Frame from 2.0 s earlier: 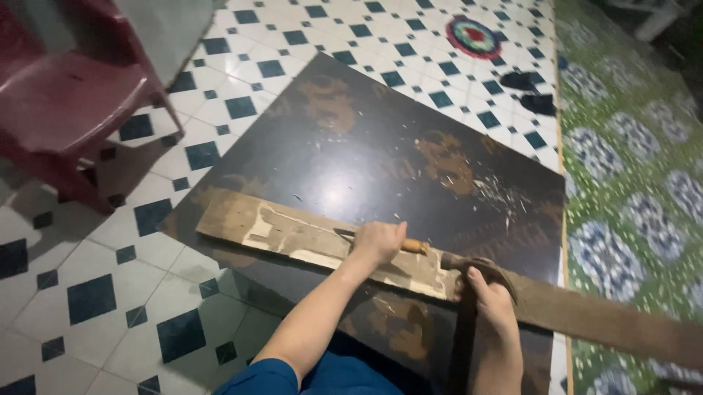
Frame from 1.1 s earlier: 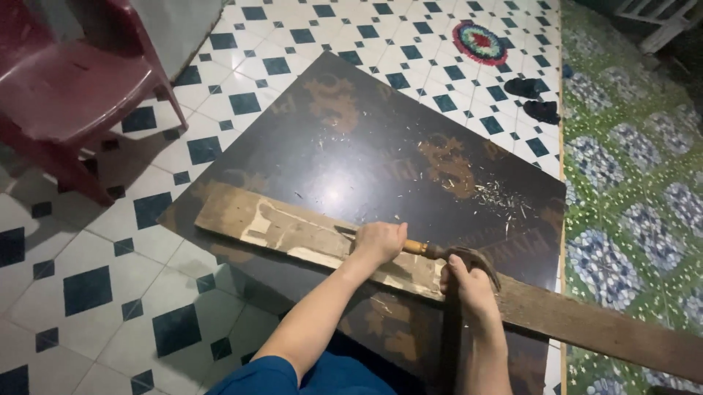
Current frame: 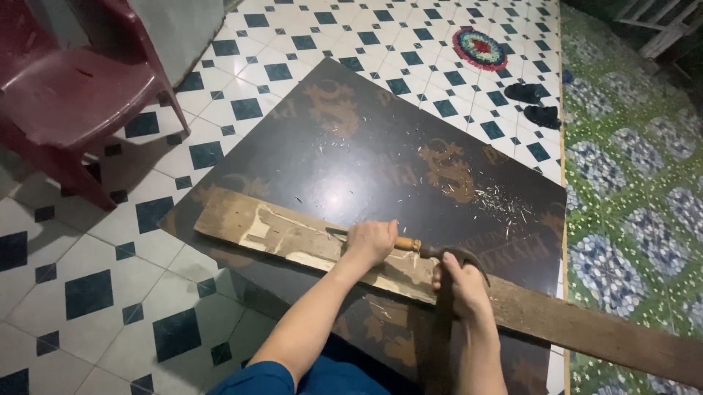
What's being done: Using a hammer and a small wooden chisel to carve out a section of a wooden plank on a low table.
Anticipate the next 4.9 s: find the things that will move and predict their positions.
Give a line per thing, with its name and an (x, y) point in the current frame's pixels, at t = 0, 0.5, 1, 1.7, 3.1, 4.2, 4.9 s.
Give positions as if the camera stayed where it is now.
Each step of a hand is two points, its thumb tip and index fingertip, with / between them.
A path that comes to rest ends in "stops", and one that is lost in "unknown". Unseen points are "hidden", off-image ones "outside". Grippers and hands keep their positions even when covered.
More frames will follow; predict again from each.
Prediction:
claw hammer with dark handle: (447, 290) (470, 312) (455, 289) (452, 287) (450, 287) (463, 320) (453, 308)
left hand: (394, 224)/(388, 241) (404, 230)/(391, 258) (402, 225)/(394, 243) (386, 217)/(379, 232) (392, 219)/(384, 238) (383, 222)/(374, 250) (389, 217)/(382, 243)
right hand: (440, 250)/(436, 271) (472, 277)/(459, 278) (449, 245)/(445, 267) (429, 246)/(438, 267) (449, 238)/(444, 256) (460, 286)/(453, 306) (451, 273)/(455, 264)

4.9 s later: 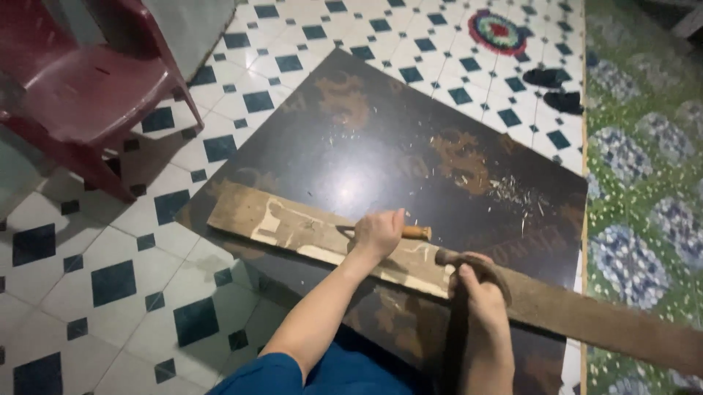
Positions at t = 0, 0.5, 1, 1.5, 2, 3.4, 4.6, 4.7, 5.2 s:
small chisel with wooden handle: (386, 230) (381, 219) (380, 219) (375, 221) (368, 215) (375, 229) (368, 252) (367, 253) (366, 245)
claw hammer with dark handle: (464, 302) (466, 301) (448, 271) (459, 269) (421, 275) (457, 269) (486, 305) (487, 304) (451, 283)
left hand: (400, 210)/(393, 236) (392, 198)/(389, 220) (390, 198)/(387, 223) (385, 199)/(381, 223) (374, 192)/(371, 217) (406, 247)/(394, 233) (381, 249)/(378, 245) (376, 247)/(375, 244) (376, 241)/(374, 239)
right hand: (462, 266)/(466, 258) (467, 264)/(461, 269) (455, 228)/(441, 253) (465, 232)/(457, 242) (399, 257)/(396, 250) (453, 239)/(445, 236) (478, 292)/(473, 274) (477, 293)/(473, 275) (424, 268)/(423, 256)

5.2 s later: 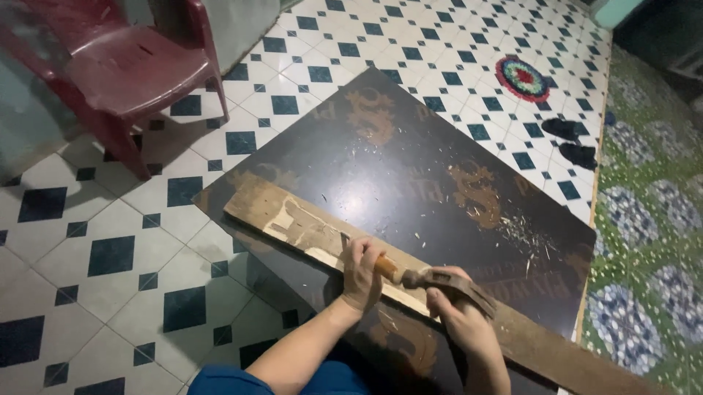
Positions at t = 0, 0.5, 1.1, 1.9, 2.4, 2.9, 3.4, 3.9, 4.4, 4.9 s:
small chisel with wooden handle: (372, 258) (383, 285) (362, 267) (365, 255) (335, 278) (360, 266) (356, 265) (360, 243) (382, 227) (411, 247)
claw hammer with dark handle: (453, 308) (468, 330) (477, 350) (446, 316) (430, 351) (449, 385) (465, 373) (466, 332) (485, 323) (512, 341)
left hand: (383, 255)/(381, 253) (394, 299)/(387, 279) (375, 286)/(372, 265) (379, 254)/(379, 254) (350, 276)/(352, 273) (371, 292)/(373, 275) (367, 263)/(370, 264) (378, 242)/(376, 238) (398, 231)/(404, 225) (433, 255)/(411, 255)
right hand: (429, 288)/(429, 277) (452, 311)/(450, 309) (464, 337)/(464, 319) (428, 300)/(428, 283) (405, 348)/(403, 332) (425, 376)/(428, 360) (440, 366)/(443, 350) (445, 327)/(459, 295) (461, 303)/(466, 280) (497, 320)/(501, 300)

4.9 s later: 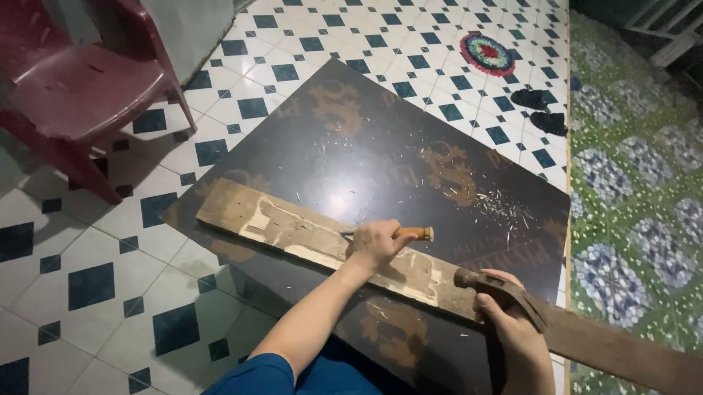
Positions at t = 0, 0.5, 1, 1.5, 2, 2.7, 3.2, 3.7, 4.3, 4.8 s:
small chisel with wooden handle: (391, 234) (388, 224) (374, 218) (390, 228) (383, 225) (364, 228) (387, 239) (374, 236) (372, 248) (352, 282)
claw hammer with dark handle: (498, 312) (503, 265) (470, 259) (495, 262) (480, 266) (455, 264) (486, 292) (479, 292) (455, 284) (445, 321)
left hand: (413, 239)/(394, 242) (408, 218)/(391, 233) (390, 207)/(385, 220) (408, 219)/(396, 232) (399, 214)/(387, 231) (381, 213)/(371, 227) (401, 222)/(392, 240) (378, 227)/(372, 244) (381, 241)/(374, 255) (366, 265)/(349, 281)
right hand: (481, 293)/(483, 273) (498, 229)/(494, 222) (429, 241)/(439, 259) (471, 233)/(474, 236) (472, 213)/(471, 223) (413, 248)/(431, 278) (465, 257)/(456, 261) (459, 275)/(455, 263) (433, 268)/(436, 265) (424, 312)/(425, 299)

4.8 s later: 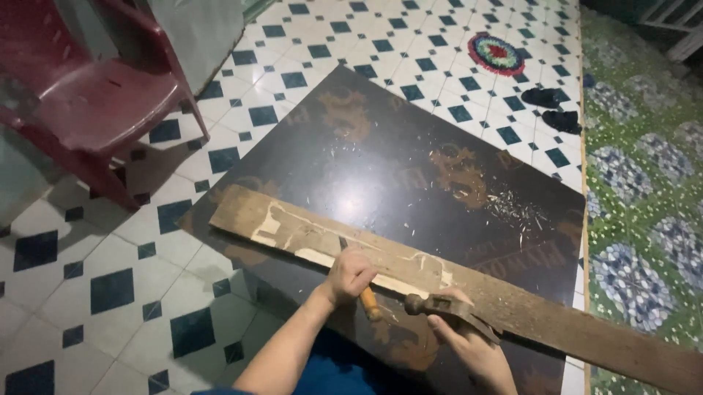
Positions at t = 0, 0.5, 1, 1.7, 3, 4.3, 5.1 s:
small chisel with wooden handle: (360, 284) (358, 271) (352, 281) (372, 265) (393, 267) (424, 268) (411, 262)
claw hammer with dark handle: (454, 323) (418, 323) (414, 344) (451, 339) (461, 347) (531, 353) (491, 331)
left hand: (373, 267)/(357, 283) (364, 250)/(362, 269) (364, 260)/(354, 273) (373, 258)/(373, 268) (420, 288)/(414, 259) (453, 266)/(421, 269) (437, 248)/(415, 264)
right hand: (432, 313)/(433, 301) (404, 319)/(390, 311) (382, 348)/(386, 332) (425, 339)/(427, 319) (438, 337)/(438, 324) (524, 334)/(530, 316) (497, 306)/(484, 322)

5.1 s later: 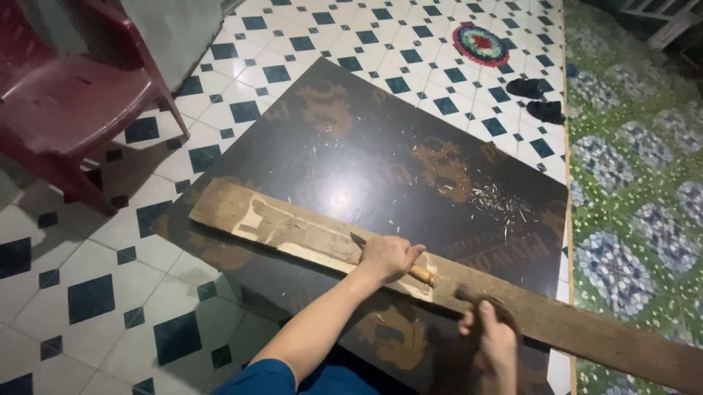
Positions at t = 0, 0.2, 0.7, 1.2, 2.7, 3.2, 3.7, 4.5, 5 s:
small chisel with wooden handle: (397, 260) (404, 266) (406, 269) (397, 254) (392, 257) (394, 262) (393, 256) (390, 252) (379, 246)
claw hammer with dark handle: (477, 327) (483, 329) (491, 330) (508, 324) (457, 320) (483, 326) (458, 318) (455, 312) (451, 319)
left hand: (422, 246)/(401, 262) (434, 255)/(407, 271) (434, 257)/(409, 272) (420, 237)/(399, 257) (416, 239)/(397, 262) (419, 246)/(400, 263) (410, 240)/(396, 260) (411, 238)/(395, 253) (400, 232)/(385, 248)
right hand: (483, 302)/(470, 318) (487, 303)/(474, 323) (503, 296)/(479, 322) (511, 305)/(518, 287) (458, 288)/(449, 312) (495, 297)/(490, 291) (465, 285)/(454, 299) (456, 275)/(449, 296) (450, 284)/(442, 303)

